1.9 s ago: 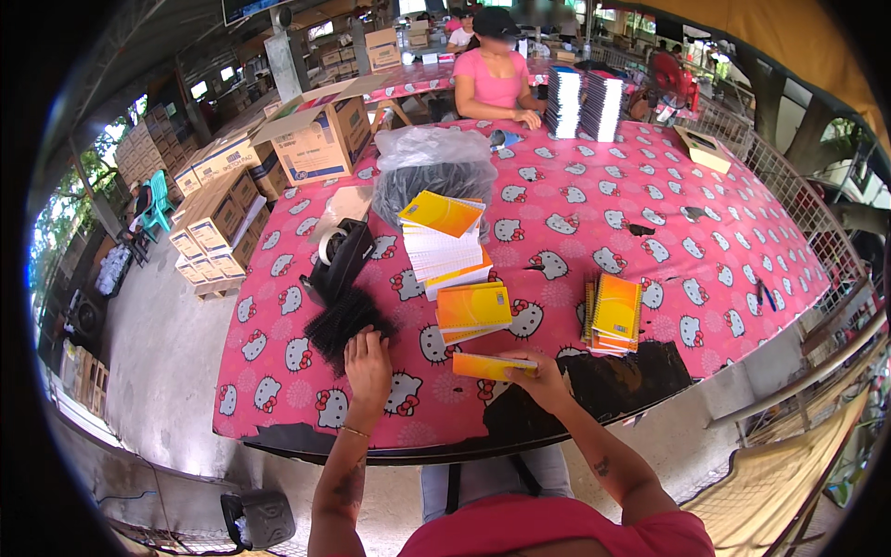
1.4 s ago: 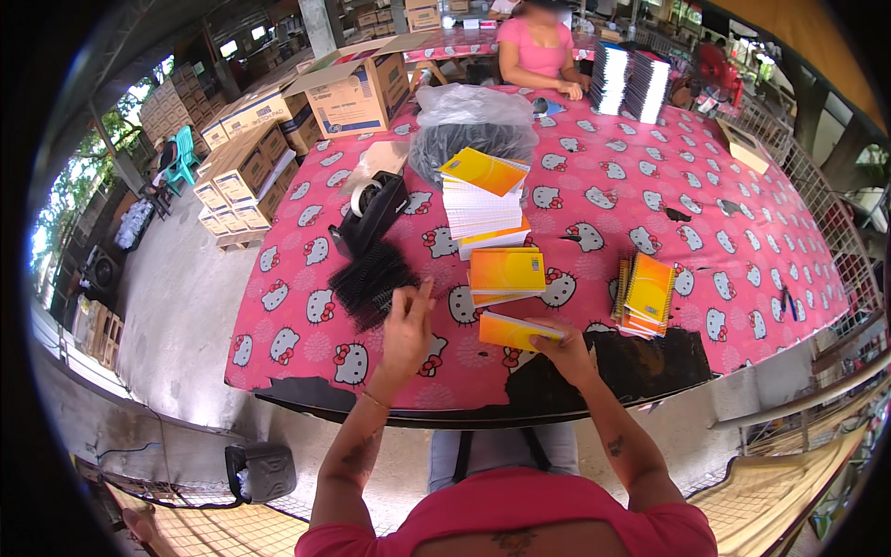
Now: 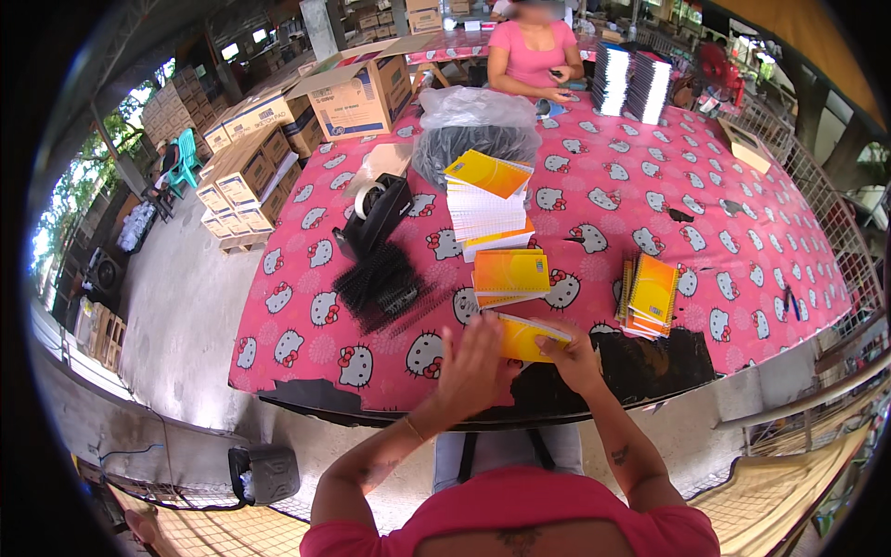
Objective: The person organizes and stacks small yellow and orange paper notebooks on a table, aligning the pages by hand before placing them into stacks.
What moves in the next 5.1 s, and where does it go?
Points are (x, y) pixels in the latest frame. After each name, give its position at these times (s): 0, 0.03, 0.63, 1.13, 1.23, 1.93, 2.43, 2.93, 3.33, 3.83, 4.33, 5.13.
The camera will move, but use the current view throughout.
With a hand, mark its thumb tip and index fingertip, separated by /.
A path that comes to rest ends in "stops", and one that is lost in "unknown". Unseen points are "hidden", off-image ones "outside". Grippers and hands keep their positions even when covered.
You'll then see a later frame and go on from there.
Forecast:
yellow-orange notebook: (526, 338) (525, 338) (520, 347) (526, 347) (523, 340) (526, 343) (527, 348) (538, 348) (620, 314) (653, 288) stops
yellow-orange notebook: (511, 272) (511, 272) (511, 272) (511, 272) (511, 272) (511, 272) (511, 272) (511, 272) (511, 272) (541, 329) (525, 336) (523, 336)
left hand: (511, 361)/(493, 317) (508, 345)/(486, 301) (519, 355)/(494, 302) (530, 350)/(501, 294) (536, 373)/(518, 318) (533, 353)/(529, 317) (530, 345)/(528, 335) (531, 344)/(535, 332) (576, 312)/(576, 292) (520, 326)/(534, 305) (455, 294)/(448, 278) (474, 323)/(475, 316)
right hand: (536, 339)/(531, 323) (535, 339)/(528, 323) (528, 344)/(519, 322) (523, 348)/(517, 318) (525, 346)/(520, 315) (519, 350)/(514, 340) (549, 346)/(542, 334) (547, 337)/(554, 321) (633, 320)/(644, 291) (585, 335)/(610, 284) (540, 343)/(546, 323) (537, 341)/(530, 329)

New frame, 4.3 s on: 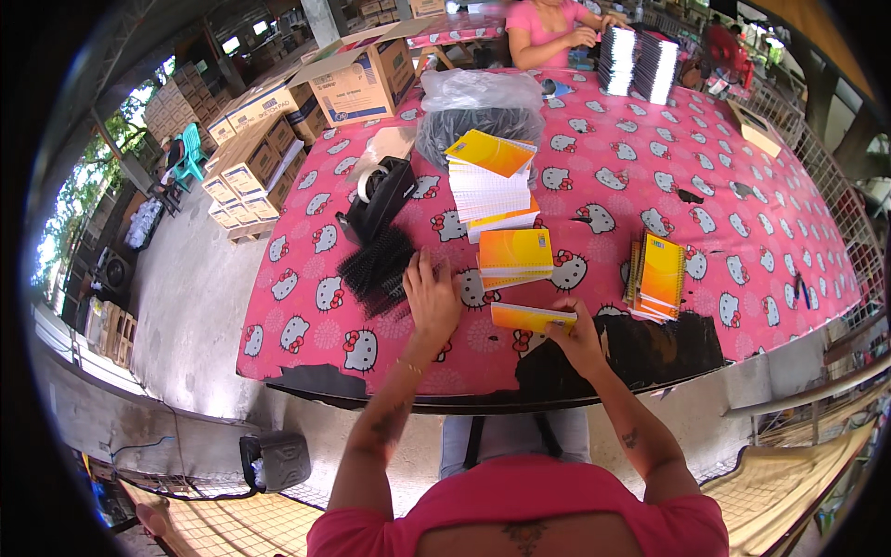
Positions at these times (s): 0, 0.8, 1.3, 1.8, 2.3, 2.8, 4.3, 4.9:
yellow-orange notebook: (532, 319) (530, 319) (533, 320) (533, 324) (531, 330) (530, 324) (541, 330) (630, 276)
left hand: (460, 277)/(453, 261) (480, 306)/(481, 299) (503, 326)/(495, 285) (522, 333)/(499, 277) (540, 330)/(511, 272) (541, 347)/(525, 305) (542, 334)/(539, 319) (537, 275)/(543, 257)
right hand: (547, 327)/(553, 306) (544, 325)/(537, 313) (545, 322)/(540, 309) (542, 320)/(534, 306) (531, 326)/(523, 313) (535, 325)/(525, 309) (561, 335)/(562, 327) (634, 302)/(633, 263)

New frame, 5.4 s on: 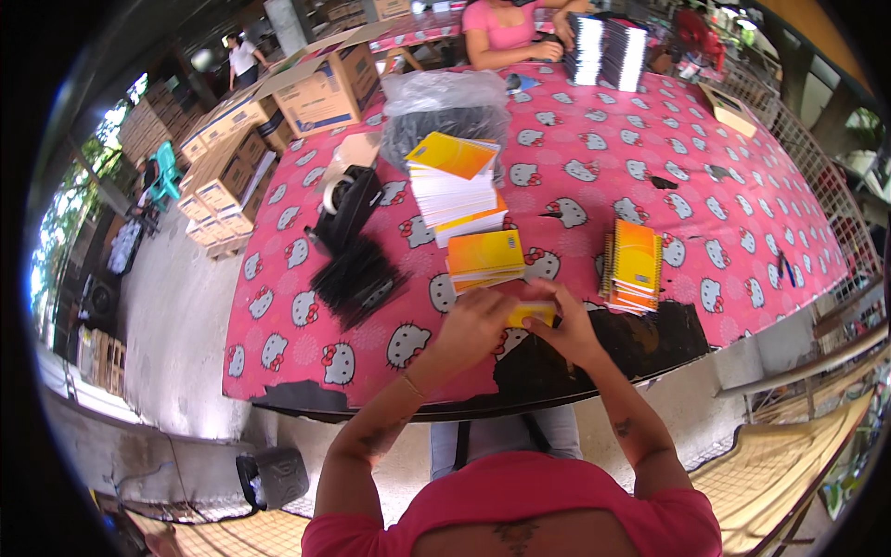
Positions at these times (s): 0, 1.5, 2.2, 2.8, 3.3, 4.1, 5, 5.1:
yellow-orange notebook: (526, 313) (496, 333) (508, 319) (501, 303) (496, 302) (486, 324) (511, 331) (514, 333)
left hand: (501, 313)/(508, 296) (449, 332)/(449, 312) (497, 334)/(471, 285) (514, 355)/(483, 300) (505, 323)/(471, 265) (528, 369)/(513, 319) (516, 322)/(511, 317) (517, 323)/(512, 318)
right hand: (531, 322)/(542, 279) (509, 334)/(497, 320) (514, 321)/(507, 304) (516, 309)/(508, 287) (496, 312)/(489, 277) (507, 335)/(497, 315) (541, 324)/(535, 316) (539, 325)/(536, 318)

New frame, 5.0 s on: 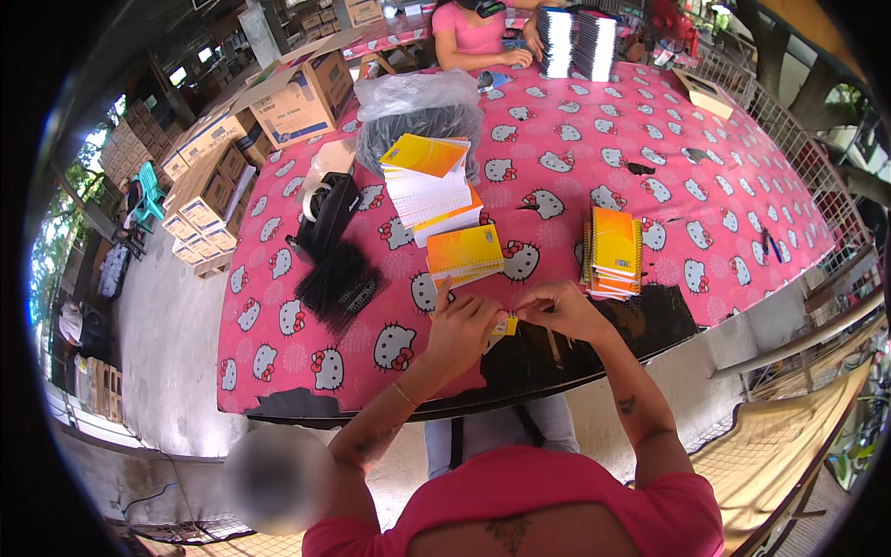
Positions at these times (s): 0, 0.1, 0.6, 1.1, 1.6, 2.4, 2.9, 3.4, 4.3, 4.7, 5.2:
yellow-orange notebook: (497, 324) (499, 326) (492, 265) (620, 240) stops
yellow-orange notebook: (464, 249) (464, 249) (464, 249) (462, 248) (497, 308) (494, 312) (489, 317) (496, 321) (510, 307) (505, 323) (489, 322)
left hand: (500, 314)/(495, 310) (501, 316)/(497, 311) (496, 298)/(495, 283) (456, 282)/(463, 264) (383, 299)/(375, 284) (431, 317)/(428, 302) (440, 314)/(437, 300) (452, 326)/(455, 307) (500, 340)/(472, 289) (505, 327)/(475, 279) (494, 351)/(480, 312)
right hand: (526, 315)/(519, 307) (524, 316)/(520, 309) (504, 316)/(514, 282) (637, 243)/(660, 215) (512, 313)/(516, 298) (505, 318)/(497, 304) (505, 318)/(496, 305) (514, 320)/(507, 308) (520, 312)/(513, 294) (510, 317)/(504, 298) (496, 330)/(485, 314)

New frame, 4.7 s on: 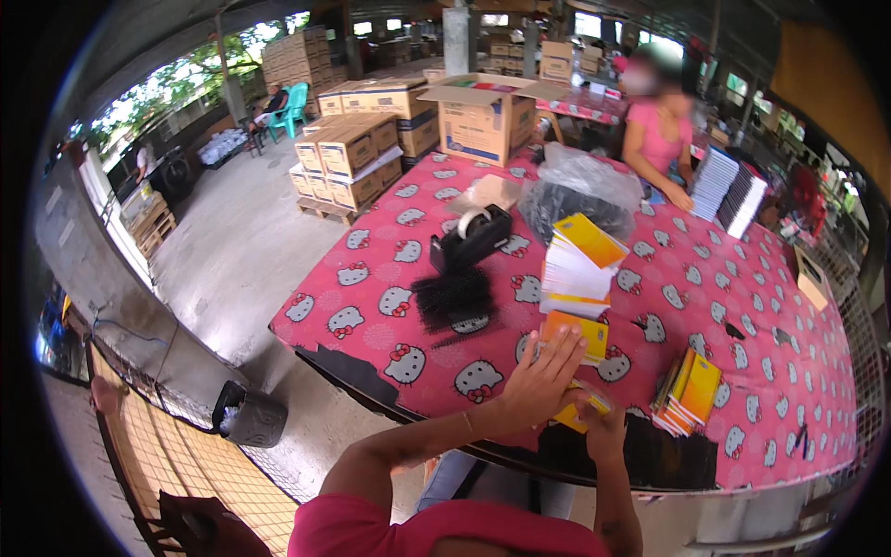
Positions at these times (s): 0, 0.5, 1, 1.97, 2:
yellow-orange notebook: (578, 408) (563, 401) stops
left hand: (578, 410)/(579, 361) (555, 426)/(563, 389) (567, 433)/(573, 385) (570, 408)/(582, 394) (570, 408)/(582, 395)
right hand: (584, 405)/(586, 387) (563, 410)/(562, 393) (558, 407)/(556, 397) (555, 410)/(553, 402) (555, 410)/(553, 403)

